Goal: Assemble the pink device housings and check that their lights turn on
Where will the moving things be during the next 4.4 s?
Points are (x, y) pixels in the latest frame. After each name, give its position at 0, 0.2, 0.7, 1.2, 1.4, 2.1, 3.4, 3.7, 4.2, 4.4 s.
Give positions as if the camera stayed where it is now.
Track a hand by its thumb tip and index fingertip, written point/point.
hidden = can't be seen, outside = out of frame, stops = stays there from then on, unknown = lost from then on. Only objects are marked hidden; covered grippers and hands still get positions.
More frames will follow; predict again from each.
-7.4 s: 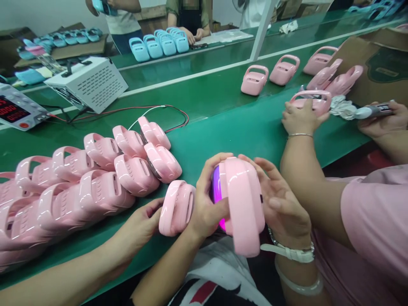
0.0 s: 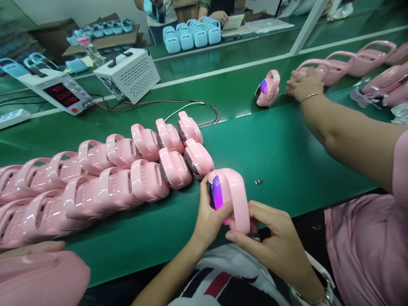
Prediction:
pink speaker with handle: (229, 200) (238, 195) (233, 93) (249, 90) stops
pink speaker with handle: (43, 279) (43, 279) (43, 279) (43, 279) (43, 279) (43, 279) (240, 228) (246, 233) (250, 246) (250, 240)
left hand: (232, 198)/(214, 175) (242, 192)/(223, 171) (238, 198)/(238, 198) (206, 182)/(214, 183) (225, 214)/(228, 210) (243, 271)/(250, 245) (230, 212)/(239, 204) unknown
right hand: (226, 224)/(233, 228) (236, 219)/(242, 228) (254, 63)/(253, 68) (245, 110)/(246, 111) (255, 179)/(254, 176) (259, 186)/(258, 184) (243, 218)/(239, 192) (249, 228)/(246, 196) (256, 237)/(251, 197) (252, 227)/(249, 195)

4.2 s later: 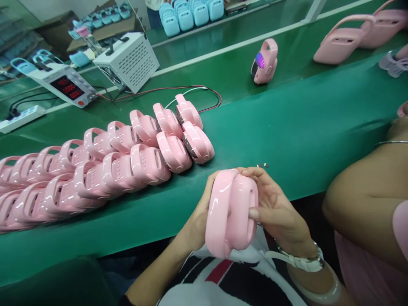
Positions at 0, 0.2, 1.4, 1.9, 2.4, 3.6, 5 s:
pink speaker with handle: (231, 212) (232, 208) (235, 174) (264, 68) (262, 38) (288, 29) hidden
pink speaker with handle: (198, 142) (198, 142) (198, 142) (198, 142) (198, 142) (196, 145) (233, 192)
right hand: (247, 211)/(245, 174) (243, 202)/(243, 172) (249, 224)/(251, 212) (265, 59)/(272, 73) (243, 24)/(247, 25) (265, 169)/(267, 170) (246, 191)/(252, 191)

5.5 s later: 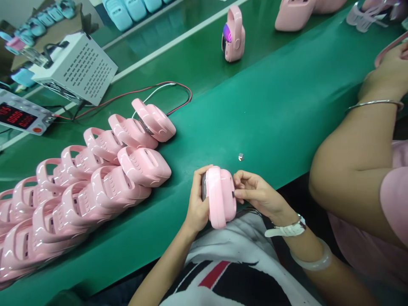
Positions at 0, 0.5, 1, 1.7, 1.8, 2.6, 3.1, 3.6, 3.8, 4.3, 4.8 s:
pink speaker with handle: (219, 196) (219, 197) (220, 196) (221, 197) (221, 197) (221, 196) (220, 197) (220, 196) (221, 197) (228, 186) (231, 186)
small metal USB dongle: (240, 157) (240, 157) (240, 157) (240, 157) (240, 157) (240, 157) (240, 157) (240, 157) (240, 157) (240, 157) (254, 169)
right hand: (231, 195)/(239, 187) (230, 197)/(247, 193) (234, 198)/(236, 188) (228, 202)/(238, 191) (228, 202)/(237, 190) (229, 197)/(237, 188) (228, 197)/(237, 189) (228, 201)/(240, 189) (228, 202)/(240, 188) (243, 186)/(239, 187) (254, 175)/(252, 175)

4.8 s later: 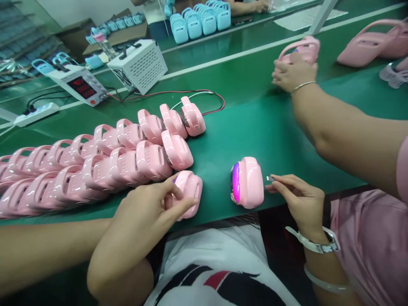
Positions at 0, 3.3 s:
pink speaker with handle: (187, 194) (197, 168)
left hand: (198, 194)/(181, 208) (203, 167)/(181, 138)
right hand: (271, 179)/(269, 179) (269, 162)/(268, 166)

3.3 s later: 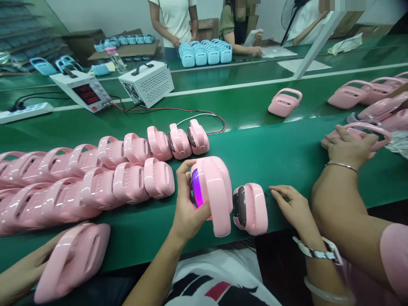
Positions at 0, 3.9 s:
left hand: (218, 194)/(198, 163) (214, 182)/(205, 168)
right hand: (270, 188)/(268, 191) (278, 206)/(275, 209)

